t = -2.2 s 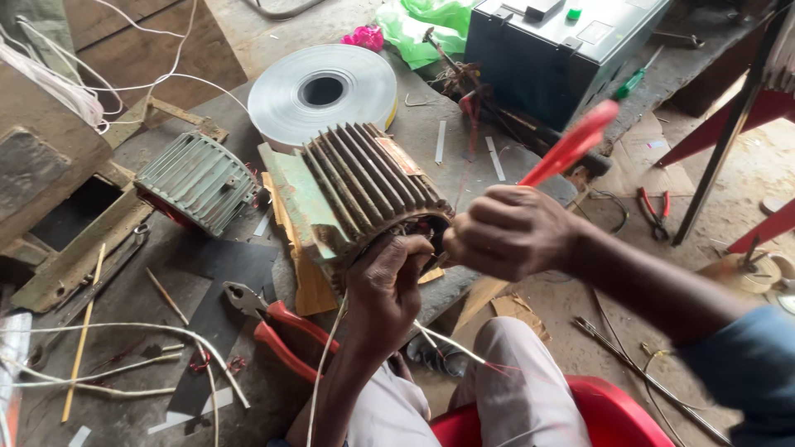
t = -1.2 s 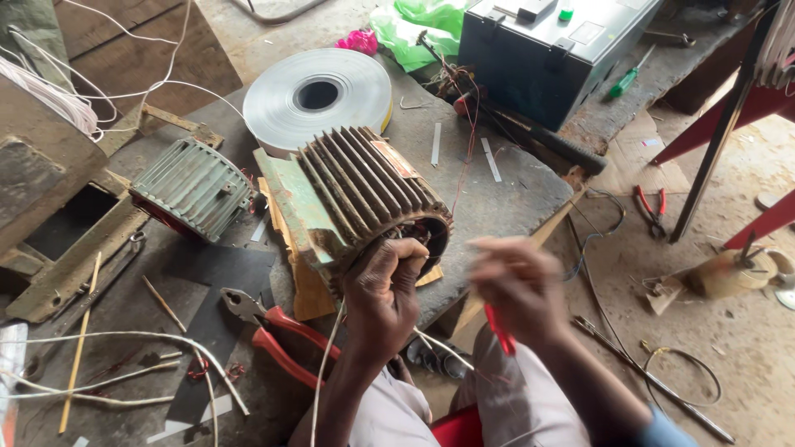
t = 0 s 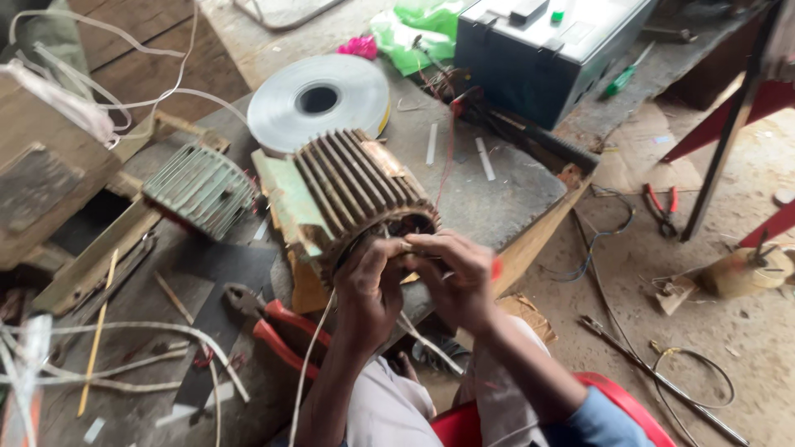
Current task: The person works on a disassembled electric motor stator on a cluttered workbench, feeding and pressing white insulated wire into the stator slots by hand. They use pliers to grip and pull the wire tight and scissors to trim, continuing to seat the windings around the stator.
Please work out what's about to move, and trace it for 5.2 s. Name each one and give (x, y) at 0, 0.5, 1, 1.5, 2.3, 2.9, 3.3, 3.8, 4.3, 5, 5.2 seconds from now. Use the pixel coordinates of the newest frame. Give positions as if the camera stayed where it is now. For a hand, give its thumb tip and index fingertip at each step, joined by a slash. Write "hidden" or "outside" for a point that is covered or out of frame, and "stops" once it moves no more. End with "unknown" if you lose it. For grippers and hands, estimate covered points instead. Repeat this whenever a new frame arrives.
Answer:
red-handled scissors: (478, 266) (548, 337) (608, 398) outside (508, 274) (456, 267) (469, 286) (474, 249) (506, 197) (497, 232) (520, 298)
left hand: (399, 253)/(406, 246) (385, 317)/(374, 282) (379, 358)/(365, 346) (375, 310)/(382, 284) (377, 280)/(376, 268) (379, 282)/(377, 271) (384, 288)/(381, 276) (379, 288)/(380, 275) (375, 288)/(384, 274) stops
right hand: (420, 261)/(421, 238) (653, 356)/(626, 343) (675, 384)/(644, 364) (762, 415)/(723, 371) (490, 275)/(485, 254) (390, 304)/(403, 268) (430, 302)/(442, 289) (416, 318)/(439, 282) (414, 290)/(439, 260) (405, 288)/(435, 291) (436, 321)/(454, 317)

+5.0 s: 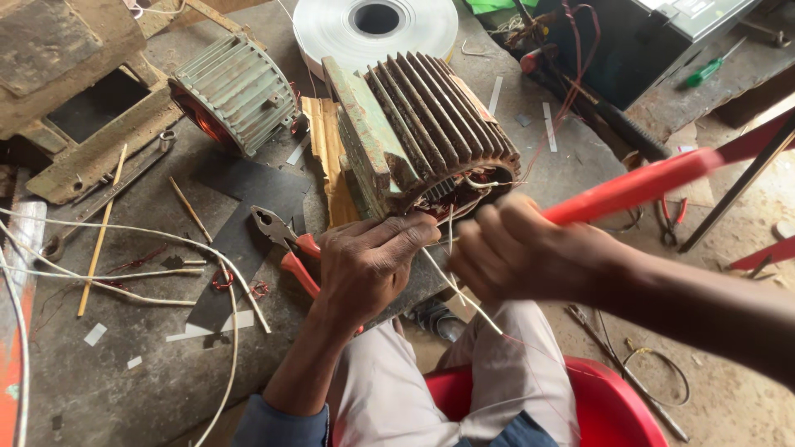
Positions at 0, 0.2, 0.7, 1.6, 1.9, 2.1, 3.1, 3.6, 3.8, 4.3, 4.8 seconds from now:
red-handled scissors: (584, 205) (582, 278) (505, 308) (588, 175) (621, 225) (500, 273) (472, 324) (469, 251) (550, 227) (542, 233) (488, 257)
right hand: (460, 244)/(495, 254) (483, 285)/(500, 285) (507, 245)/(490, 264) (455, 254)/(497, 231) (484, 285)/(494, 241) (471, 284)/(464, 240) (454, 258)/(453, 228) (442, 249)/(453, 237) (456, 254)/(480, 233) (469, 252)/(482, 232) (446, 255)/(451, 253)

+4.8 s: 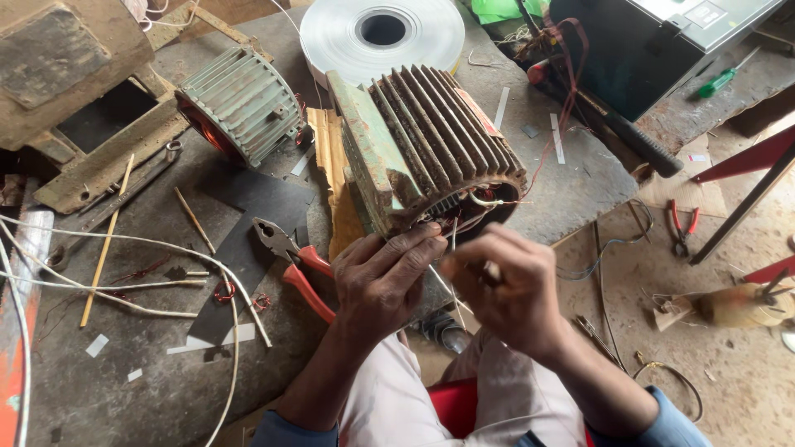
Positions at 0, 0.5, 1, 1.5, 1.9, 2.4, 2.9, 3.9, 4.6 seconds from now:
red-handled scissors: (494, 271) (535, 311) (509, 284) (533, 250) (591, 198) (607, 180) (589, 312) (522, 356) (509, 269)
right hand: (451, 268)/(456, 266) (563, 242)/(538, 225) (440, 258)/(462, 266) (446, 273)/(488, 269) (447, 263)/(488, 241) (454, 262)/(504, 254) (492, 299)/(481, 260) (517, 268)/(514, 240) (440, 259)/(455, 251)

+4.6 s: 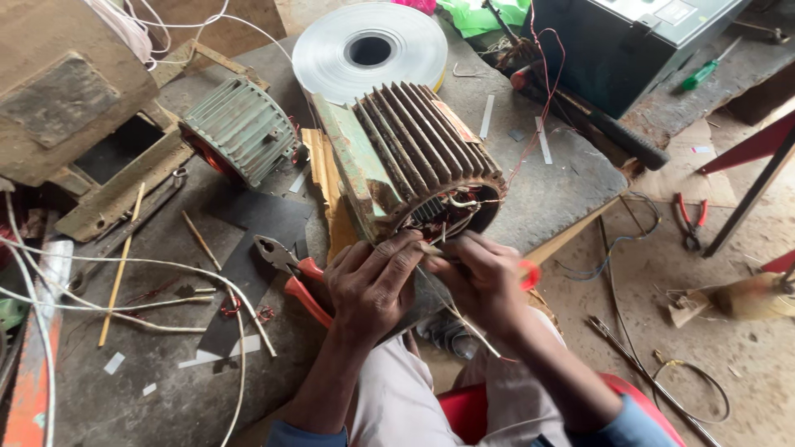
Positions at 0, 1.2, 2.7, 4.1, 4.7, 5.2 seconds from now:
red-handled scissors: (503, 269) (562, 193) (496, 366) (505, 271) (524, 270) (572, 352)
right hand: (435, 264)/(451, 256) (443, 258)/(469, 251) (488, 277)/(480, 251) (466, 265)/(473, 254) (462, 251)/(466, 246) (540, 257)/(515, 277)

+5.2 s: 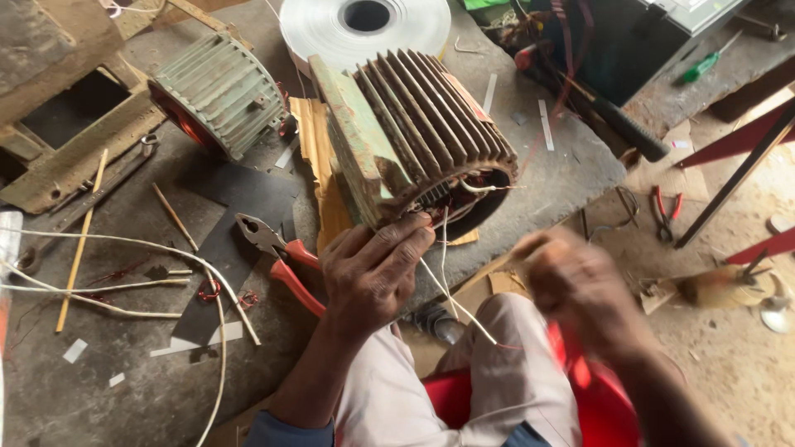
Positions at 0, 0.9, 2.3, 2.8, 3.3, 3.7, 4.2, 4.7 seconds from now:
red-handled scissors: (565, 341) (505, 247) (558, 217) (476, 353) (457, 355) (456, 330) (550, 233) (538, 191)
left hand: (410, 243)/(429, 229) (406, 248)/(425, 228) (407, 243)/(424, 231) (400, 246)/(421, 227) (395, 243)/(415, 227) stops
right hand: (538, 245)/(511, 264) (463, 257)/(472, 237) (478, 236)/(486, 250) (445, 295)/(439, 252) (464, 268)/(462, 233) (463, 247)/(449, 238) (439, 264)/(466, 229) (430, 255)/(454, 239)

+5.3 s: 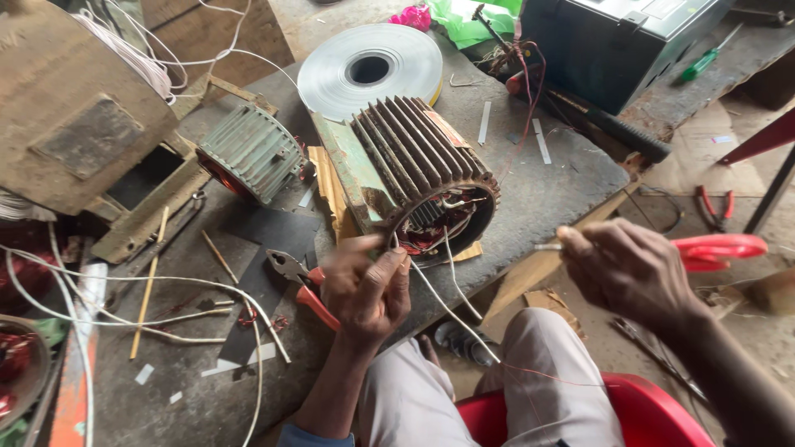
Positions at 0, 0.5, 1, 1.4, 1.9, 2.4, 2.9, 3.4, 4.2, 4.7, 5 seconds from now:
red-handled scissors: (671, 252) (620, 276) (528, 139) (516, 139) stops
left hand: (401, 252)/(394, 249) (381, 249)/(376, 248) (410, 236)/(409, 229) (417, 247)/(415, 241) (417, 251)/(425, 247) (422, 254)/(416, 244) (421, 253)/(424, 241) (434, 257)/(433, 241) (433, 242)/(425, 235) (430, 243)/(423, 233) (428, 248)/(422, 233)
right hand: (563, 256)/(562, 239) (532, 279)/(513, 256) (510, 200)/(500, 185) (469, 224)/(474, 210) (493, 234)/(494, 228) (436, 270)/(434, 268) (441, 270)/(443, 267) (441, 271)/(446, 266) (443, 263)/(449, 255) stops

